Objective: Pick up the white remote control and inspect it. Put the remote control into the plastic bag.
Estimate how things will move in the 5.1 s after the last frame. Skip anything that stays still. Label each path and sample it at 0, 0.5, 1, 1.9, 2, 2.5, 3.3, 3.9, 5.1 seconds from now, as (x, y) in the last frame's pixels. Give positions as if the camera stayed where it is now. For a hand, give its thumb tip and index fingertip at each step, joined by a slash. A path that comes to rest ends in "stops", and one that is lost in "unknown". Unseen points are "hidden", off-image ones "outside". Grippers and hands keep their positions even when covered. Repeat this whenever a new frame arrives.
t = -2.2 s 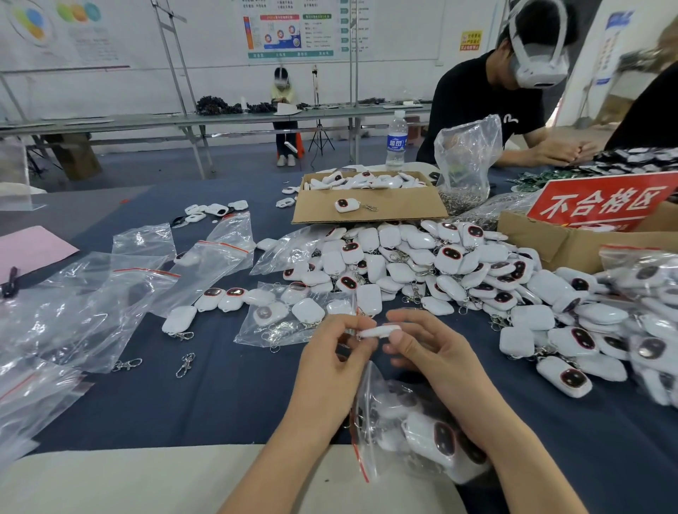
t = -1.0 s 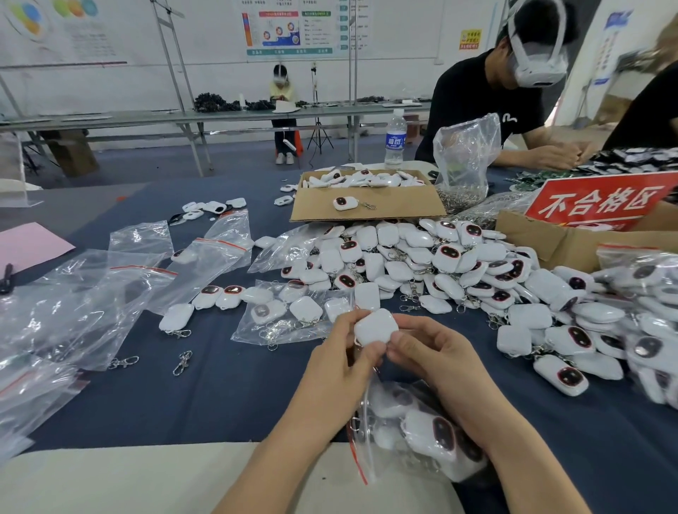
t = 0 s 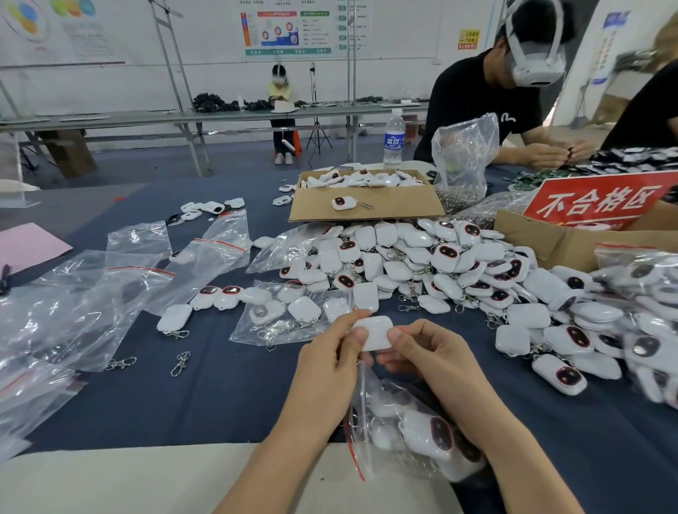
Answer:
white remote control: (372, 333) (372, 329) (379, 338) (352, 409) (353, 395) (384, 399) (404, 381) stops
white remote control: (366, 297) (366, 297) (366, 297) (366, 297) (366, 297) (366, 297) (366, 297) (366, 297) (332, 327)
clear zip bag of remotes: (409, 424) (409, 424) (409, 424) (409, 424) (422, 421) (425, 422) (421, 417) stops
left hand: (361, 328)/(376, 312) (360, 326)/(378, 311) (362, 338)/(374, 325) (335, 391)/(333, 393) (337, 386)/(335, 394) (345, 405)/(388, 409) (312, 367)/(337, 354) (322, 350)/(339, 339) (323, 324)/(331, 305)
right hand: (389, 329)/(385, 338) (394, 323)/(385, 329) (390, 343)/(390, 312) (390, 334)/(373, 325) (375, 353)/(363, 350) (369, 360)/(355, 351) (430, 310)/(419, 298) (430, 315)/(418, 304) (424, 321)/(410, 312)

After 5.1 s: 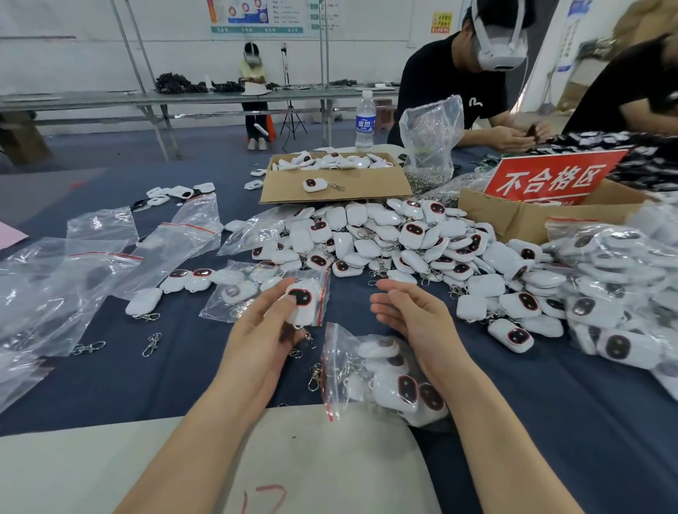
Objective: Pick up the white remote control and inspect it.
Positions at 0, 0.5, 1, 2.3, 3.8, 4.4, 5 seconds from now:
white remote control: (302, 302) (310, 312) (319, 317) (321, 318) (322, 303) (325, 301) (304, 301)
left hand: (293, 299)/(300, 281) (304, 305)/(309, 297) (317, 310)/(323, 302) (332, 326)/(329, 296) (314, 309)/(331, 287) (316, 301)/(335, 289) (307, 321)/(304, 282)
right hand: (390, 293)/(376, 285) (368, 275)/(354, 268) (329, 307)/(320, 299) (330, 309)/(324, 307) (336, 316)/(331, 289) (343, 302)/(335, 290) (429, 238)/(389, 246)

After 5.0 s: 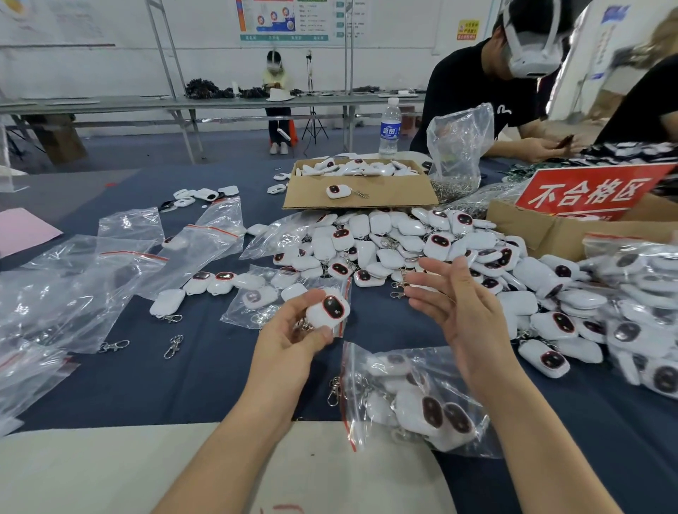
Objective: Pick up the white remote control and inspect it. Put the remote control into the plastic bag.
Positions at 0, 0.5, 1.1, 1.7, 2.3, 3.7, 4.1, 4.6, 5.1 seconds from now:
white remote control: (327, 312) (320, 300) (335, 378) (347, 382) (346, 370) (380, 370) (412, 380) stops
white remote control: (369, 279) (369, 279) (369, 279) (369, 279) (369, 279) (369, 279) (369, 279) (368, 285) (366, 316)
left hand: (329, 332)/(328, 292) (316, 317)/(319, 287) (330, 381)/(343, 352) (329, 382)/(336, 356) (335, 376)/(333, 357) (320, 373)/(367, 375) (366, 268)/(356, 266) (371, 288)/(390, 251) (361, 314)/(370, 295)
right hand: (462, 253)/(418, 258) (460, 254)/(413, 269) (353, 344)/(352, 347) (371, 309)/(362, 314) (405, 285)/(389, 288) (352, 332)/(346, 326) (419, 288)/(412, 278) (397, 286)/(392, 267) (369, 318)/(369, 310)

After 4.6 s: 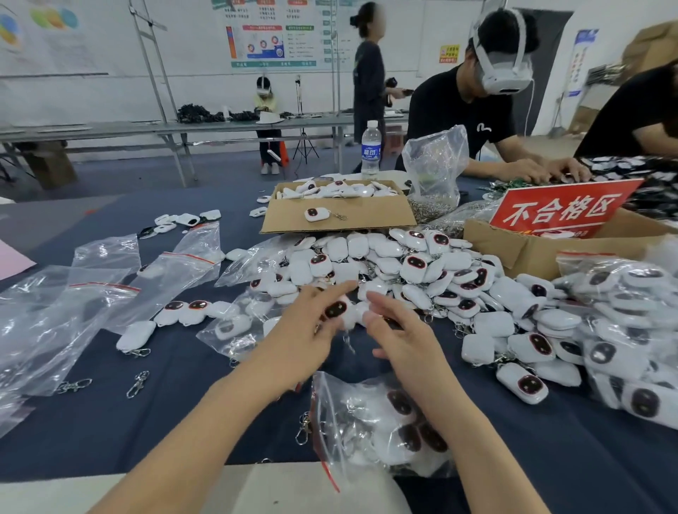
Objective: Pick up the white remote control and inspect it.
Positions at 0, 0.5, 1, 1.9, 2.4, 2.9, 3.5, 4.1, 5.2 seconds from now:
white remote control: (339, 313) (336, 345) (334, 349) (334, 346) (334, 344) (339, 340) (335, 340) (338, 349) (336, 347)
left hand: (343, 315)/(360, 277) (332, 343)/(340, 323) (334, 340)/(348, 325) (343, 354)/(350, 329) (340, 350)/(344, 321) (346, 344)/(345, 336) (335, 350)/(334, 316) (335, 348)/(339, 332) (326, 335)/(340, 335)
right hand: (367, 313)/(363, 293) (339, 347)/(340, 339) (346, 337)/(337, 343) (347, 337)/(339, 338) (348, 337)/(342, 338) (351, 341)/(345, 337) (342, 351)/(342, 330) (352, 347)/(340, 336) (355, 337)/(342, 337)

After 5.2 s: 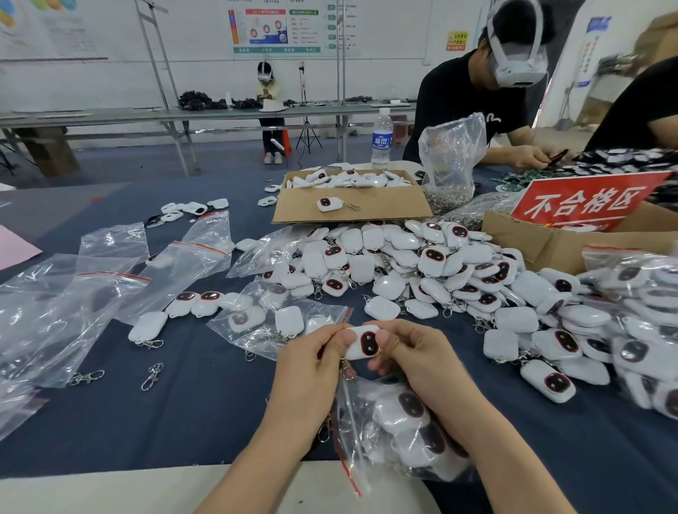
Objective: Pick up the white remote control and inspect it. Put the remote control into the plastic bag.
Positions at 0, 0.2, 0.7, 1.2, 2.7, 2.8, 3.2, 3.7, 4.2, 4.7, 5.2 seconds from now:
white remote control: (362, 342) (359, 345) (321, 340) (309, 340) (375, 427) (372, 400) stops
clear zip bag of remotes: (399, 430) (399, 430) (399, 430) (399, 430) (407, 417) (407, 416) (412, 417) (406, 416) stops
left hand: (347, 329)/(361, 329) (344, 326)/(360, 334) (291, 314)/(320, 317) (300, 332)/(301, 316) (353, 394)/(344, 441) (339, 382)/(338, 425) (324, 381)/(348, 376) (349, 398)/(362, 396) (294, 355)/(314, 352) (429, 309)/(429, 269) (423, 300)/(416, 282)
right hand: (377, 331)/(363, 331) (372, 330)/(360, 340) (396, 302)/(379, 301) (372, 329)/(362, 332) (393, 318)/(381, 323) (399, 317)/(386, 322) (421, 319)/(406, 320) (418, 316)/(403, 319) (421, 310)/(410, 303) (462, 301)/(454, 302) (446, 307)/(443, 296)

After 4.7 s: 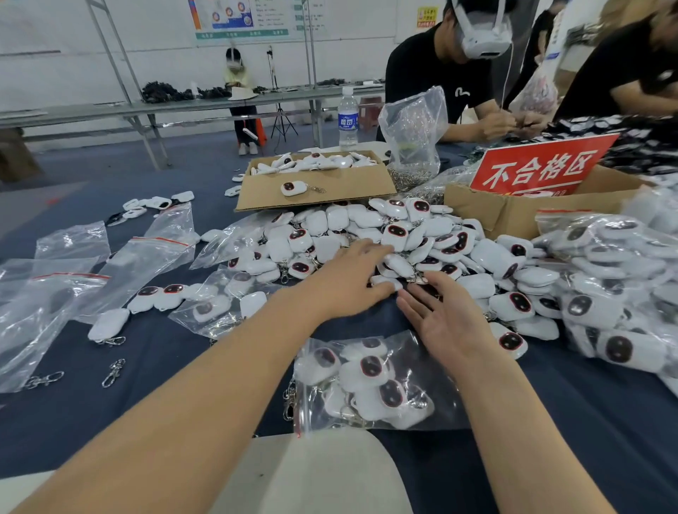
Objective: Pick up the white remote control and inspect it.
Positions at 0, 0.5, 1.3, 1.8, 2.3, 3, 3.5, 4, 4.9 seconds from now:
white remote control: (388, 283) (392, 273) (343, 304) (345, 307) (344, 309) (348, 308) (342, 307) stops
left hand: (391, 283)/(390, 244) (384, 275)/(378, 258) (335, 294)/(347, 292) (336, 300)/(342, 295) (337, 300)/(344, 299) (340, 300)/(347, 297) (343, 309)/(344, 293) stops
right hand: (421, 272)/(414, 275) (406, 280)/(405, 270) (349, 292)/(345, 294) (350, 290)/(342, 294) (350, 291)/(342, 298) (352, 292)/(345, 302) (347, 300)/(342, 298) (346, 303)/(343, 301) (342, 314)/(337, 301)

